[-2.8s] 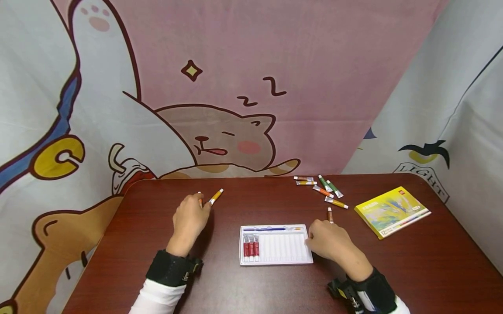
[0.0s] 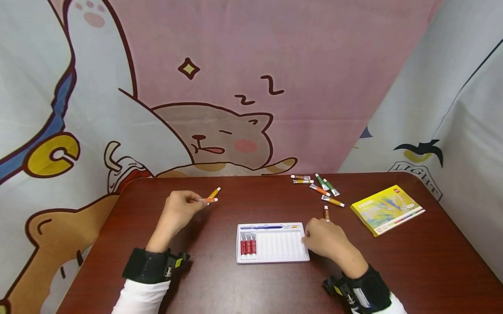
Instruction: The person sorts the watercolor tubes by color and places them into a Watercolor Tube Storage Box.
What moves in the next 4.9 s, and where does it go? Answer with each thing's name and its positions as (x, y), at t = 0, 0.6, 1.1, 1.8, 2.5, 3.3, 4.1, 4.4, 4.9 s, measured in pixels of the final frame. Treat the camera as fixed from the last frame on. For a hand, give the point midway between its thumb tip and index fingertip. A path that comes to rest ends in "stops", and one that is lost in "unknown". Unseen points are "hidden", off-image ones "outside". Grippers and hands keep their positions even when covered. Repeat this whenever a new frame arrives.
orange watercolor tube: (207, 201) (234, 218) (254, 237) (258, 244) stops
left hand: (202, 205) (232, 219) (253, 232) (254, 246) (256, 241) (255, 253) stops

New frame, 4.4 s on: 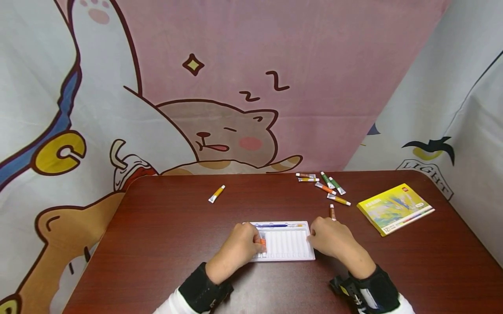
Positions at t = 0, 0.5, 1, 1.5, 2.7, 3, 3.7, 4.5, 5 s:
orange watercolor tube: (325, 188) (325, 188) (325, 188) (324, 187) (293, 207) (275, 223) (269, 227) (268, 242) (269, 243)
left hand: (260, 253) (259, 253) (259, 253) (259, 254) (269, 217) (275, 225) (271, 231) (263, 249) (263, 248)
right hand: (312, 244) (312, 244) (318, 220) (331, 194) (294, 213) (276, 231) (299, 226) (312, 247) (311, 247)

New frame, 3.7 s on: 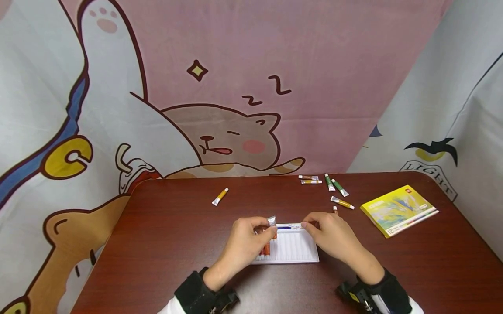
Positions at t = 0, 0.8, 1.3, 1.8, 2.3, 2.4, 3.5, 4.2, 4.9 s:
orange watercolor tube: (273, 229) (272, 244) stops
left hand: (275, 233) (267, 251) (266, 250) (267, 250) (268, 253) stops
right hand: (303, 228) (315, 249) stops

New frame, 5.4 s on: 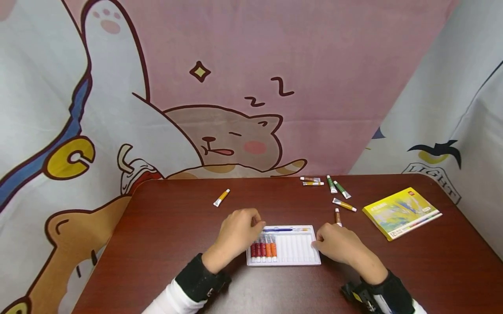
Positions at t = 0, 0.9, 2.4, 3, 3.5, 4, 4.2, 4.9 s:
yellow watercolor tube: (222, 197) (224, 194) (258, 217) hidden hidden hidden (281, 249) (280, 247)
left hand: (261, 227) (223, 198) (255, 221) (274, 256) (275, 258) (276, 256) (275, 250) (276, 262)

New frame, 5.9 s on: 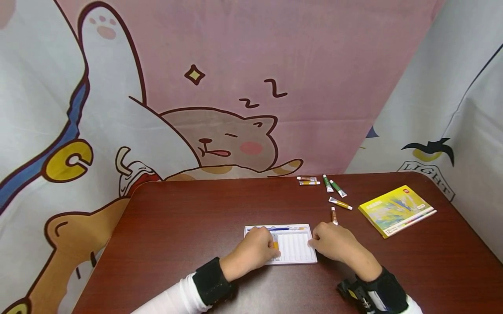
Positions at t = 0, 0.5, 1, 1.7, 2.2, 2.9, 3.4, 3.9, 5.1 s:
yellow watercolor tube: (340, 203) (340, 203) (335, 201) (340, 206) (330, 198) (292, 212) (285, 218) (283, 232) (282, 247)
left hand: (273, 258) (273, 260) (273, 260) (274, 260) (274, 257) (285, 225) (285, 221) (283, 235) (278, 253)
right hand: (313, 249) (313, 249) (334, 207) (349, 215) (338, 206) (299, 224) (291, 231) (308, 238) (312, 249)

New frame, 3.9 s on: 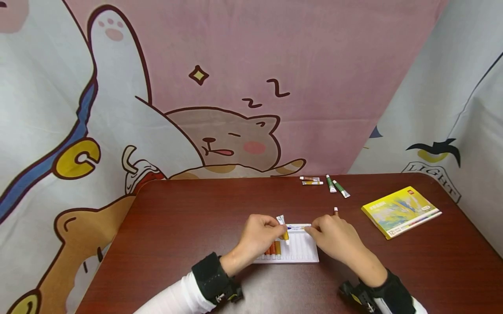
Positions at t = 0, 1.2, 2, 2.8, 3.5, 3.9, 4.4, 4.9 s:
yellow watercolor tube: (284, 230) (283, 245) (284, 244) (285, 244) hidden hidden (283, 243) (282, 245)
left hand: (284, 233) (280, 252) (279, 253) (279, 252) (280, 253) stops
right hand: (310, 238) (314, 249) (314, 248) unknown

